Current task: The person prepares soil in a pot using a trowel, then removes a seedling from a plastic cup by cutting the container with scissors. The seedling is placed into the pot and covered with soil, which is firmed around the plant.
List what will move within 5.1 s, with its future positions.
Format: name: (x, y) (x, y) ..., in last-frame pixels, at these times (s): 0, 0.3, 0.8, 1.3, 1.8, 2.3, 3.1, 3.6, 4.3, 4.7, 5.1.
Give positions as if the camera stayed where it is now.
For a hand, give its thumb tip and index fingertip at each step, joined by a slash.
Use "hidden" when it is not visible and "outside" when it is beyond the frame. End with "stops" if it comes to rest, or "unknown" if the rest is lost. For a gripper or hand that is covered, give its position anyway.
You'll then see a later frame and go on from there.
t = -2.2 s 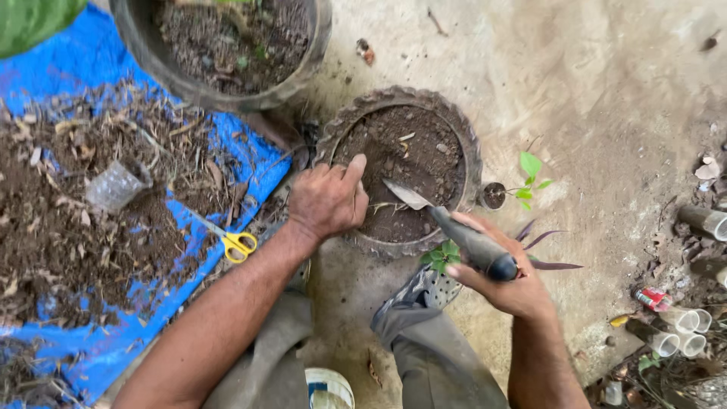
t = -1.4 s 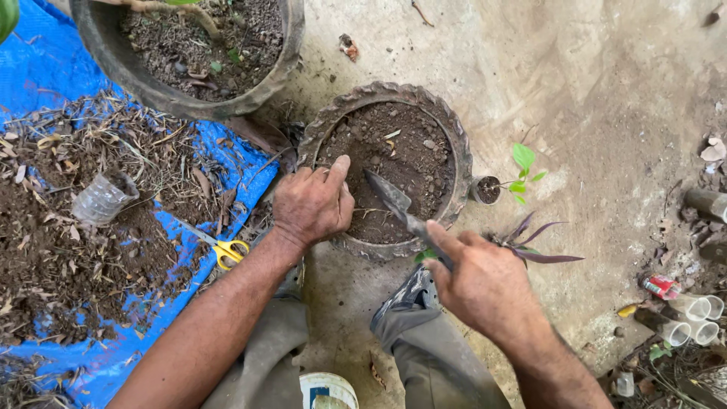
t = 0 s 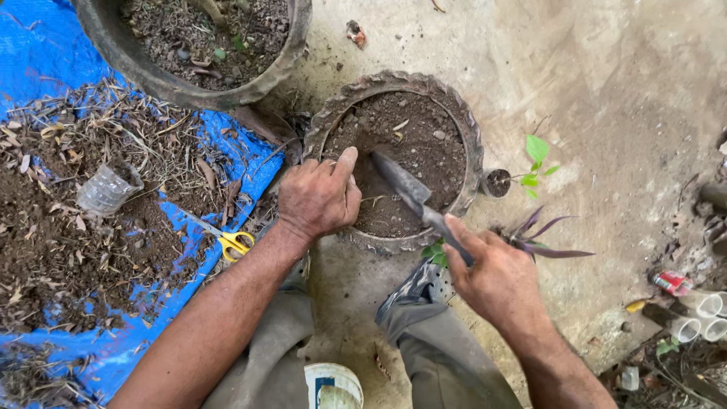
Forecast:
metal garden trowel with dark handle: (427, 212) (467, 204) (426, 217) (464, 210) (437, 213) (498, 207) (437, 211) (480, 205) (436, 206) (434, 181) (442, 169)
thin pale dry twig: (374, 199) (374, 199) (374, 199) (374, 199) (374, 199) (374, 199) (381, 164) (400, 163) (396, 145) (397, 134) (373, 130)
right hand: (449, 250)/(453, 216) (484, 252)/(496, 220) (451, 257)/(453, 218) (486, 260)/(497, 226) (462, 254)/(468, 220) (520, 257)/(539, 221) (463, 251)/(465, 218) (506, 256)/(521, 223) (478, 238)/(468, 213) (475, 212)/(462, 190) (487, 210)/(479, 182)

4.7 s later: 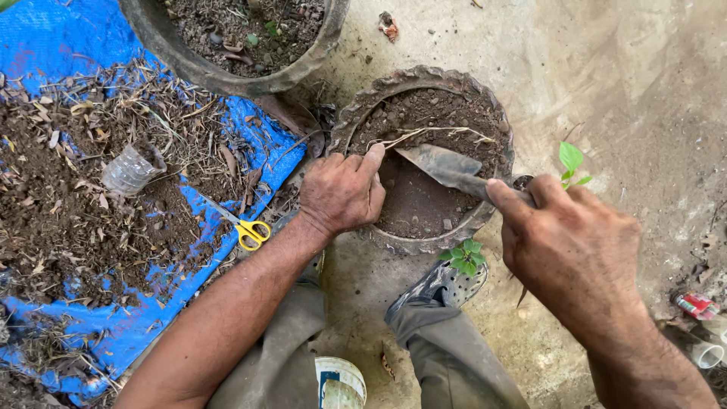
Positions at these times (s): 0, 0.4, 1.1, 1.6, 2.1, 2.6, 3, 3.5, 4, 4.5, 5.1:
metal garden trowel with dark handle: (466, 181) (475, 169) (477, 193) (487, 182) (510, 171) (501, 232) (465, 202) (471, 175) (495, 198) (449, 193) (458, 184)
thin pale dry twig: (432, 130) (411, 124) (445, 116) (445, 116) (445, 116) (445, 116) (445, 116) (454, 85) (443, 93) (439, 123) (440, 119)
left hand: (373, 179)/(379, 144) (373, 178)/(379, 144) (375, 178)/(380, 144) (375, 179)/(380, 145) (375, 178)/(380, 144) (375, 180)/(381, 144) (376, 180)/(382, 145) (376, 181)/(383, 146) (374, 180)/(379, 147) (354, 177)/(355, 145) (354, 177)/(355, 145)
right hand: (507, 217)/(495, 192) (521, 215)/(514, 185) (520, 222)/(515, 194) (534, 218)/(528, 190) (559, 226)/(570, 192) (546, 268)/(548, 242) (511, 233)/(498, 212) (525, 216)/(513, 192) (553, 248)/(539, 214) (485, 228)/(474, 210) (517, 228)/(505, 207)

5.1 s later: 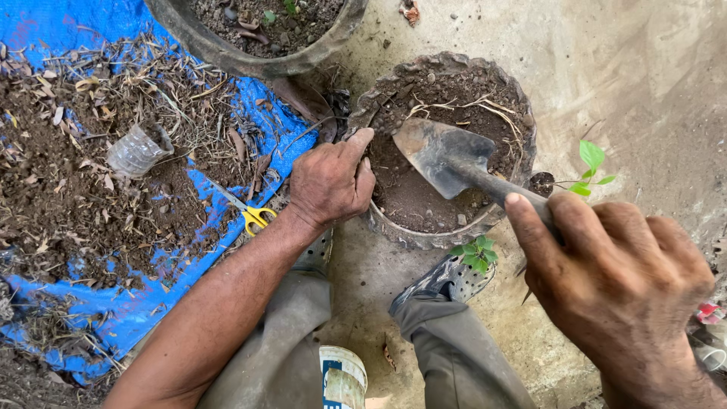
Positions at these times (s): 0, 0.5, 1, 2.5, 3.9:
metal garden trowel with dark handle: (477, 176) (476, 191) (471, 172) (476, 205) (562, 247)
thin pale dry twig: (468, 106) (476, 158) (441, 116) (434, 144) (457, 114)
left hand: (365, 164)/(368, 131) (366, 164)/(370, 130) (364, 164)/(369, 132) (364, 166)/(369, 132) (518, 163)/(497, 174)
right hand: (537, 226)/(527, 202) (532, 226)/(519, 207) (527, 208)/(520, 189) (554, 274)/(538, 244) (620, 296)/(639, 266)

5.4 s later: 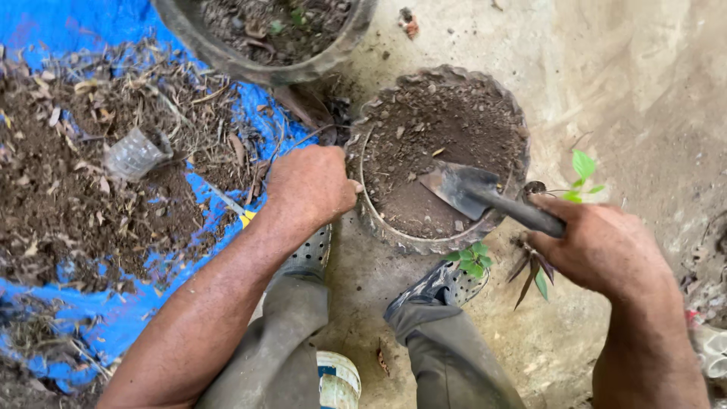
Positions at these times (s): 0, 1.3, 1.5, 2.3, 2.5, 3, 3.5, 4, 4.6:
metal garden trowel with dark handle: (491, 198) (454, 217) (461, 231) (463, 209) (464, 231) (475, 215) (486, 193) (508, 268) (465, 218)
left hand: (354, 187)/(333, 174) (352, 190)/(327, 175) (352, 187)/(326, 169) (344, 183)/(329, 166) (344, 183)/(327, 167) (341, 179)/(329, 166) (355, 186)/(335, 170) (388, 203)/(358, 186) (434, 213)/(415, 205)
right hand: (542, 236)/(544, 205) (494, 271)/(490, 235) (516, 283)/(506, 251) (506, 254)/(500, 230) (522, 285)/(510, 255) (520, 267)/(512, 241) (528, 251)/(539, 220) (508, 305)/(516, 282) (481, 257)/(487, 243)

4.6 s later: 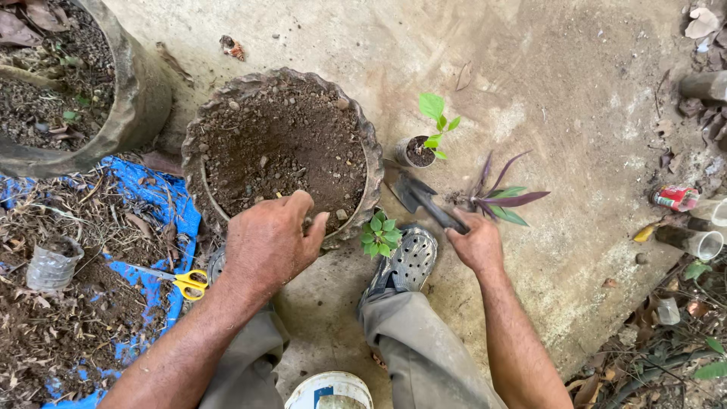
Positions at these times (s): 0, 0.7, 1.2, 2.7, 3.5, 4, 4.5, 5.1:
metal garden trowel with dark handle: (424, 199) (435, 202) (435, 202) (435, 202) (443, 149) (437, 151) (441, 236) (441, 236)
green seedling in a plastic cup: (416, 152) (428, 159) (455, 338) outside (377, 314) (306, 374) outside (119, 314)
left hand: (324, 218)/(300, 218) (327, 225)/(306, 221) (156, 280)/(252, 252) (389, 337)/(437, 324) (339, 203)/(348, 178) (265, 232)/(279, 193) outside (125, 266)/(130, 251)
right hand: (450, 232)/(454, 214) (416, 169)/(439, 143) (443, 277)/(468, 214) outside (458, 188)/(462, 168) (452, 178)/(462, 161) (285, 253)/(273, 219) (235, 259)/(226, 240)

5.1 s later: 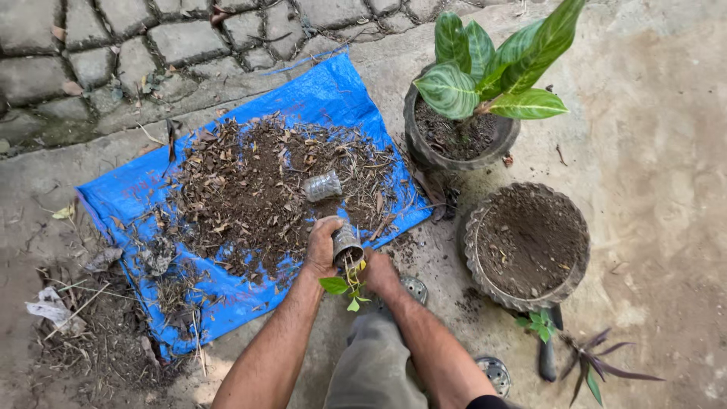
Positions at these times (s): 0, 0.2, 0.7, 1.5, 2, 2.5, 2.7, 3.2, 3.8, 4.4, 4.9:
green seedling in a plastic cup: (345, 243) (349, 234) (422, 199) (659, 232) (637, 215) (637, 222) (644, 228) (644, 231) (626, 231) (620, 237) (622, 244)
yellow-handled scissors: (359, 264) (365, 260) (456, 228) outside outside (707, 375) outside (709, 385) (706, 358) (698, 349) (701, 347)
left hand: (337, 222)/(340, 217) (342, 211)/(345, 206) (420, 166)/(424, 174) (682, 204)/(685, 210) (654, 197)/(666, 176) (648, 207)/(665, 181) (651, 215)/(673, 186) (651, 223)/(674, 192) (635, 220)/(649, 193) (629, 228)/(641, 201) (632, 238)/(646, 211)
right hand: (357, 274)/(361, 258) (362, 268)/(370, 257) (444, 231)/(447, 218) (695, 372)/(625, 336) (652, 325)/(618, 313) (621, 322)/(602, 318) (653, 331)/(604, 314) (629, 323)/(595, 326) (645, 308)/(604, 313) (639, 303)/(601, 308) (644, 297)/(601, 303)

